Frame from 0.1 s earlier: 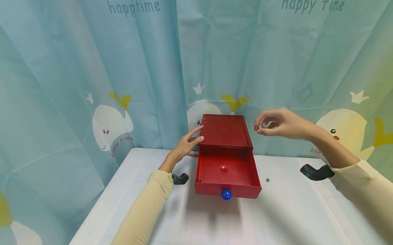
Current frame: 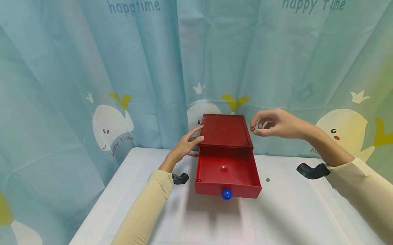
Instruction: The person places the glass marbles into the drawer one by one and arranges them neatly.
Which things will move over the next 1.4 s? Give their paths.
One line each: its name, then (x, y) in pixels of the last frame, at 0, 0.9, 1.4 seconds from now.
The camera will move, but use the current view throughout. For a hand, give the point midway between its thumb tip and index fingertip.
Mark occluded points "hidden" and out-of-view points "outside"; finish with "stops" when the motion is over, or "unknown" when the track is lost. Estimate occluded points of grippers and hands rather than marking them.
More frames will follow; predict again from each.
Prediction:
small glass marble: (252, 129) (218, 139) (208, 146)
right hand: (254, 132) (219, 141) (209, 149)

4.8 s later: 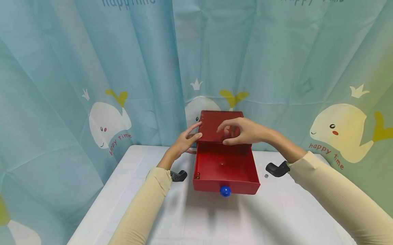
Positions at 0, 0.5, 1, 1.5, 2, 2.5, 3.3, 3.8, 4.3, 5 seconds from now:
right hand: (221, 139) (238, 135) (255, 137) (263, 142) (266, 152) (266, 164) (266, 174) (265, 177) stops

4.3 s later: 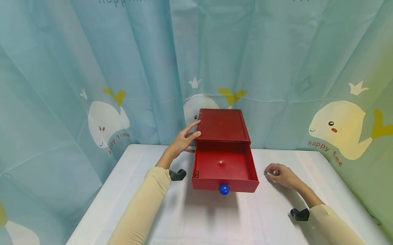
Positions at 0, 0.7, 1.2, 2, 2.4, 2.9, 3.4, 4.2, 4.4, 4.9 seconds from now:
small glass marble: (265, 174) (266, 174) (266, 174) (269, 172) (270, 166) (271, 159) (273, 152) (277, 139) stops
right hand: (266, 176) (266, 176) (266, 176) (270, 174) (271, 169) (271, 163) (274, 155) (279, 143) stops

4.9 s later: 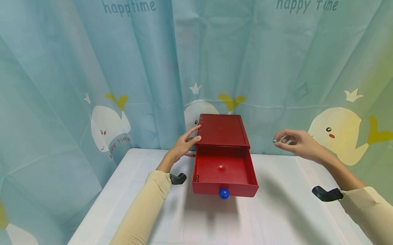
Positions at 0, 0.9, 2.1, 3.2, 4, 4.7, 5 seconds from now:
small glass marble: (274, 141) (246, 138) (211, 144) hidden (206, 180) stops
right hand: (276, 145) (248, 141) (213, 147) unknown

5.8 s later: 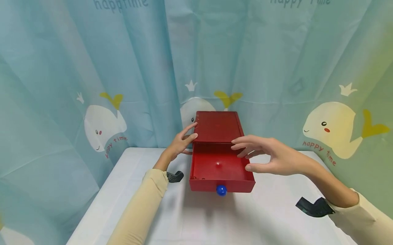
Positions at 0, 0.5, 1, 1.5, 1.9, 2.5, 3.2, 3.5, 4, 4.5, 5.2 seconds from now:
red plastic drawer with blue knob: (222, 170) (222, 170) (222, 170) (222, 170) (222, 170) (222, 170) (222, 169) (222, 169) (221, 163) (220, 158) (220, 150)
right hand: (240, 156) (248, 164) (242, 180) (236, 196) (226, 202) (218, 199) (218, 195) (218, 193) (218, 186) (216, 180) (216, 167)

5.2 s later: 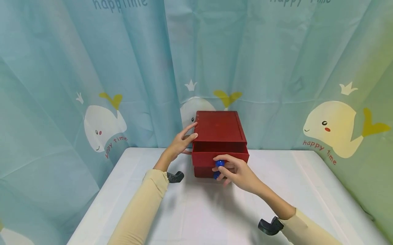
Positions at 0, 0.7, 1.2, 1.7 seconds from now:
right hand: (216, 167) (216, 157) stops

